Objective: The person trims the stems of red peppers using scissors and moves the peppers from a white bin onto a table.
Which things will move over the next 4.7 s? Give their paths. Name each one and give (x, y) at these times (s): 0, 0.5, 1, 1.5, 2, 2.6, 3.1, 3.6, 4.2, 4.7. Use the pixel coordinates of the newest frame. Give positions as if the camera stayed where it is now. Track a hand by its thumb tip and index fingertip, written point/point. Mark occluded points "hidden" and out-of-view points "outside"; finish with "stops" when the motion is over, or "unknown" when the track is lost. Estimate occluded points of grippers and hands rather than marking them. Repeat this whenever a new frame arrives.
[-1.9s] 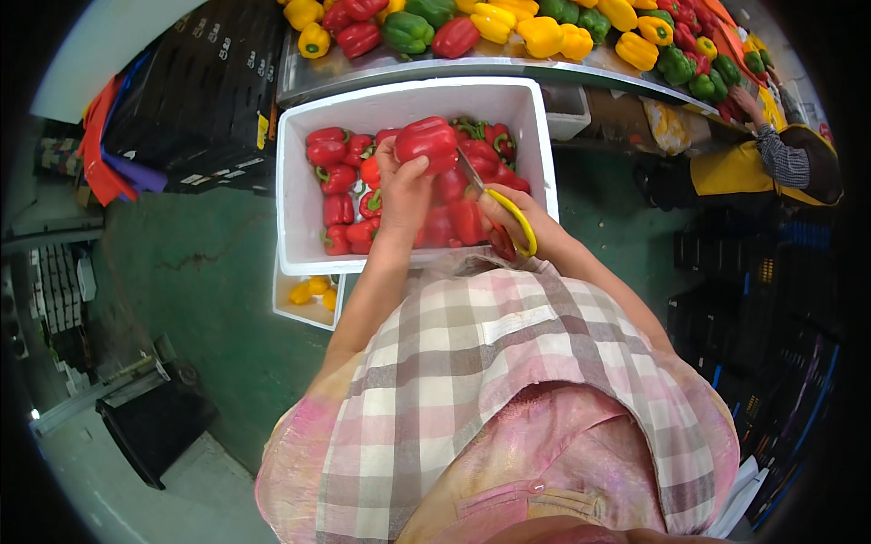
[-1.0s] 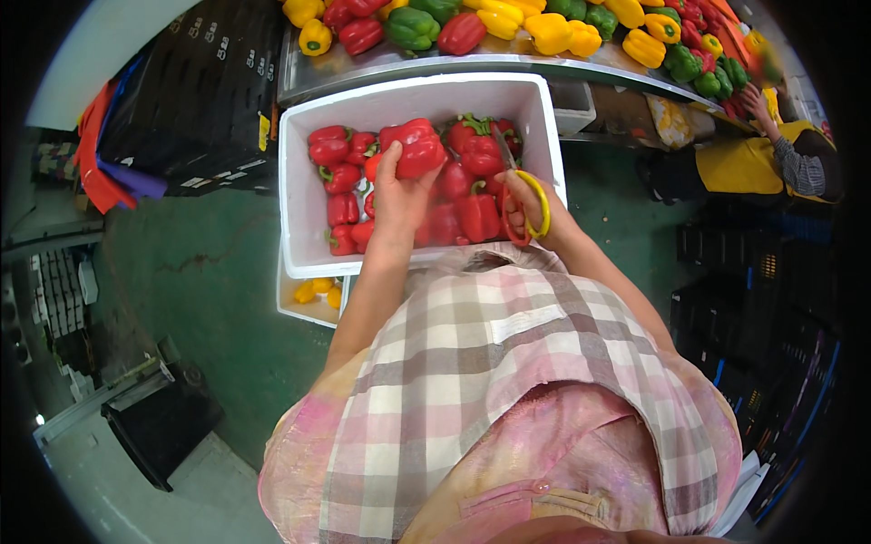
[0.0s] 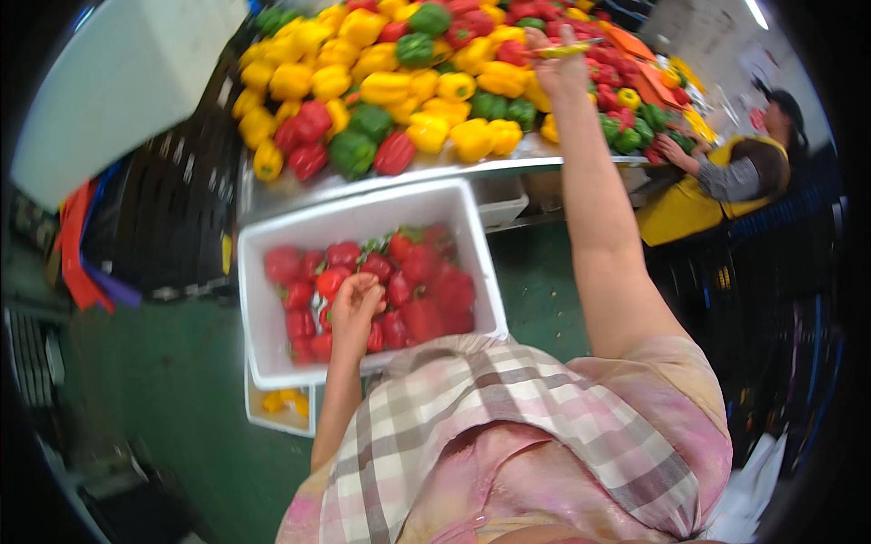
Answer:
yellow and orange scissors: (562, 50) (453, 271) (453, 304) (426, 320) (427, 326) (445, 294) (452, 279) (520, 71) (482, 282) (459, 294)
red bell pepper: (283, 264) (284, 267) (299, 263) (361, 302) (367, 308) (354, 303) (426, 297) hidden hidden hidden
left hand: (373, 286)/(372, 277) (301, 287)/(285, 270) (307, 276)/(291, 253) (378, 317)/(349, 276) (379, 323)/(356, 286) (338, 308)/(344, 280) (387, 300)/(382, 268) (363, 305)/(366, 296) (339, 297)/(340, 269) (336, 275)/(320, 260)
right hand: (562, 31)/(544, 31) (437, 282)/(438, 261) (440, 321)/(439, 292) (422, 336)/(423, 305) (426, 336)/(428, 319) (432, 303)/(431, 298) (441, 274)/(416, 283) (519, 56)/(501, 57) (466, 279)/(466, 272) (443, 302)/(442, 286)

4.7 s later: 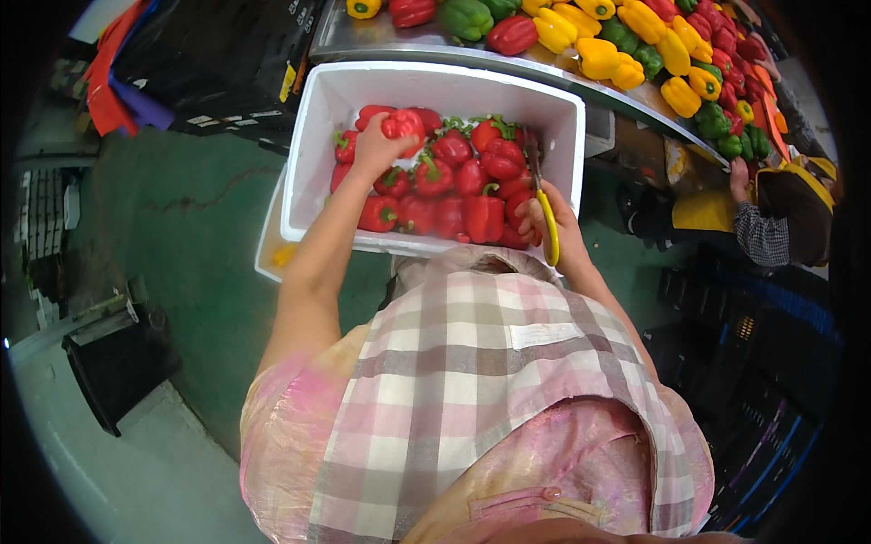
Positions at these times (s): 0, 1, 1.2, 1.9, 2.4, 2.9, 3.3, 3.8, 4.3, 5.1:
yellow and orange scissors: (542, 201) (500, 213) (528, 194) (729, 23) (548, 188) (527, 203) (509, 205) (512, 208) (503, 208) (524, 183)
orange-red bell pepper: (403, 131) (437, 169) (463, 170) hidden hidden hidden hidden hidden hidden hidden
red bell pepper: (392, 181) (392, 181) (392, 181) (391, 183) (391, 184) (385, 178) (385, 121) (429, 139) (451, 156) (468, 177)
left hand: (407, 135)/(393, 116) (417, 161)/(434, 153) (456, 182)/(447, 146) (429, 178)/(425, 162) (392, 196)/(383, 163) (394, 186)/(376, 157) (363, 131)/(383, 113) (438, 163)/(411, 113) (462, 180)/(439, 124) (471, 200)/(460, 151)
right hand: (524, 202)/(524, 186) (491, 217)/(500, 197) (515, 182)/(498, 180) (749, 31)/outside (559, 169)/(532, 166) (517, 199)/(510, 184) (497, 216)/(499, 181) (499, 228)/(514, 185) (494, 227)/(508, 187) (511, 177)/(497, 169)

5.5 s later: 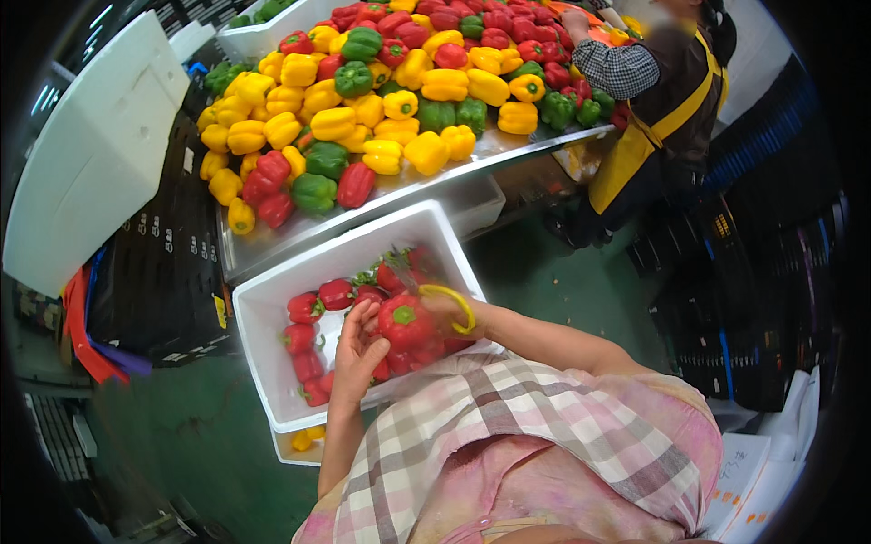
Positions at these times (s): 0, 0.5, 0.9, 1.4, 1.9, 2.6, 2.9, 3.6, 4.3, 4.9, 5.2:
yellow and orange scissors: (435, 295) (458, 35) (412, 291) (442, 312) (414, 324) (432, 306) (434, 307) (428, 329) (418, 303) (470, 258) (529, 32)
red bell pepper: (331, 388) (331, 388) (345, 385) (345, 369) (322, 309) (399, 314) (387, 309) (375, 333) (394, 324) (429, 269) outside
left hand: (389, 340)/(369, 302) (386, 350)/(374, 332) (368, 379)/(349, 357) (345, 359)/(346, 344) (290, 322)/(303, 302) (392, 323)/(384, 304) (408, 324)/(377, 295) (390, 349)/(373, 317) (404, 333)/(386, 308) (358, 323)/(356, 307) (367, 331)/(368, 322)
right hand: (417, 298)/(399, 299) (460, 18)/(440, 22) (401, 288)/(394, 286) (432, 322)/(425, 308) (411, 341)/(398, 306) (438, 319)/(438, 297) (433, 324)/(429, 295) (436, 334)/(431, 323) (407, 311)/(397, 309) (441, 250)/(414, 259) (526, 12)/(499, 15)

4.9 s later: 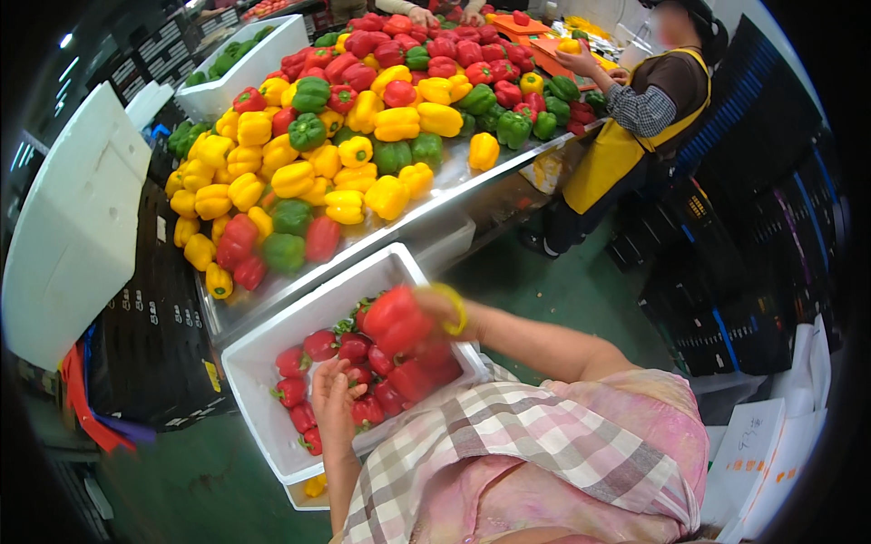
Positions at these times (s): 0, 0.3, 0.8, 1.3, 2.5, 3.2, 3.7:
yellow and orange scissors: (440, 299) (470, 57) (422, 305) (445, 358) (406, 361) (414, 360) (431, 358)
red bell pepper: (399, 320) (445, 27) hidden hidden hidden hidden hidden
left hand: (342, 376)/(338, 360) (352, 382)/(352, 373) (318, 390)/(303, 386) (306, 362)/(295, 348) (300, 355)/(281, 347) (300, 364)/(279, 355) (303, 362)/(284, 354)
right hand: (409, 297)/(387, 308) (464, 38)/(438, 45) (412, 307)/(407, 303) (424, 366)/(429, 352) (397, 373)/(395, 358) (405, 372)/(404, 356) (417, 370)/(415, 351)

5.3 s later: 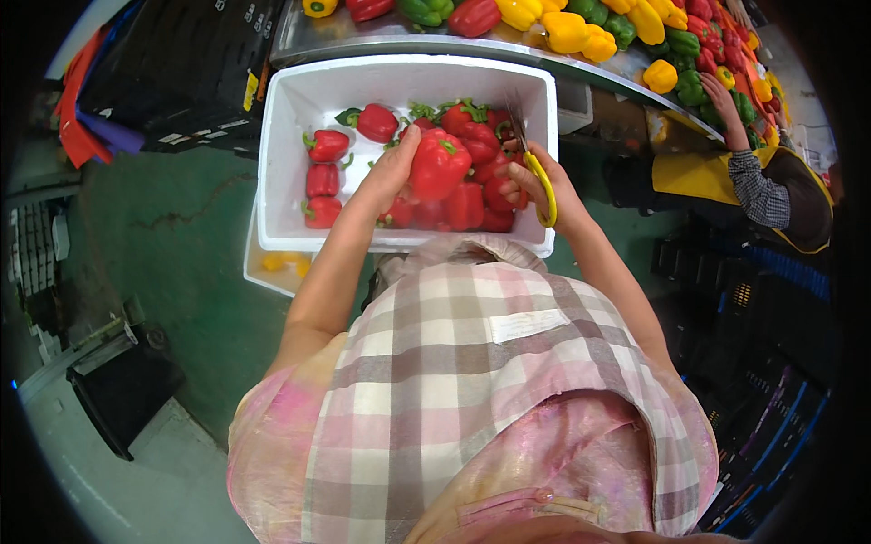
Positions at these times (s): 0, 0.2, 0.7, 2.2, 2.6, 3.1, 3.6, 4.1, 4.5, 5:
yellow and orange scissors: (531, 165) (520, 145) (572, 151) (559, 134) (556, 135) (516, 146) (509, 156) (529, 175) (530, 179) (477, 192)
red bell pepper: (438, 163) (478, 149) (517, 143) (508, 136) (505, 139) (272, 165) (270, 281) hidden hidden hidden
red bell pepper: (323, 181) (323, 181) (323, 181) (323, 181) (323, 181) (323, 181) (323, 181) (325, 182) (347, 171) (409, 124)
left hand: (417, 128)/(437, 154) (439, 126)/(462, 138) (409, 150)/(423, 153) (511, 169)/(498, 103) (508, 174)/(493, 103) (262, 179)/(255, 157) (311, 164)/(302, 158) (340, 179)/(319, 160) (352, 161)/(337, 154) (382, 124)/(404, 112)
right hand: (507, 166)/(506, 148) (518, 136)/(492, 135) (570, 117)/(524, 116) (557, 137)/(530, 108) (554, 134)/(528, 113) (511, 137)/(490, 129) (502, 149)/(490, 140) (523, 168)/(513, 157) (520, 174)/(514, 159) (468, 212)/(480, 167)

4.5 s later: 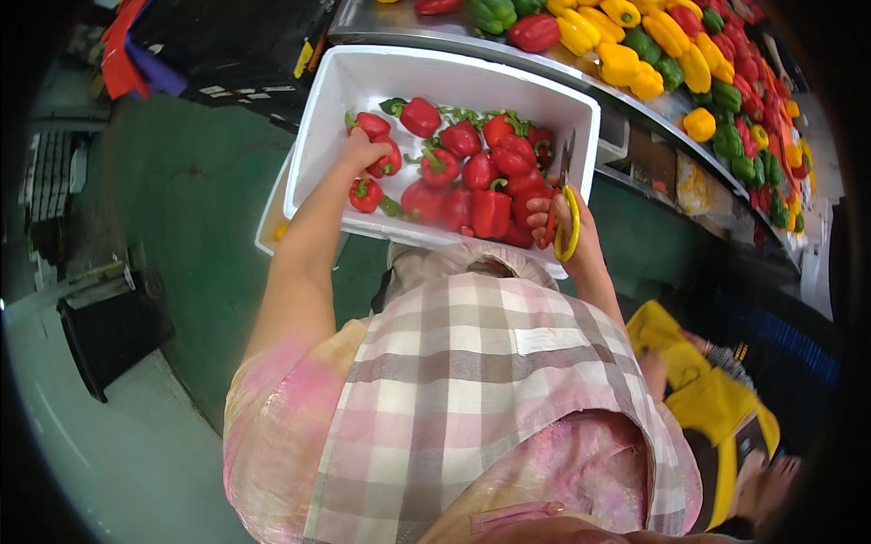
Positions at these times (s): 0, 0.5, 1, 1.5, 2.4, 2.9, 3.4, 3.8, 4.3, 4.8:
yellow and orange scissors: (563, 200) (512, 202) (514, 200) (533, 199) (536, 194) (608, 159) (629, 82) (550, 195) (550, 207) (496, 198)
red bell pepper: (382, 156) (460, 122) (463, 146) (461, 140) (454, 151) (576, 125) hidden hidden hidden hidden
red bell pepper: (370, 126) (370, 126) (370, 126) (370, 126) (370, 126) (370, 126) (370, 126) (376, 129) (375, 147) (431, 120)
left hand: (390, 147)/(376, 138) (434, 116)/(455, 110) (446, 138)/(465, 135) (443, 133)/(461, 130) (443, 152)/(451, 143) (454, 170)/(448, 135) (405, 160)/(399, 145) (376, 138)/(377, 120) (387, 143)/(378, 131) (405, 112)/(429, 109)
right hand: (556, 193)/(551, 178) (500, 220)/(520, 179) (506, 211)/(522, 179) (511, 202)/(525, 172) (515, 191)/(517, 178) (612, 111)/(567, 96) (652, 71)/(623, 62) (556, 183)/(531, 174) (539, 203)/(534, 188) (483, 213)/(499, 175)

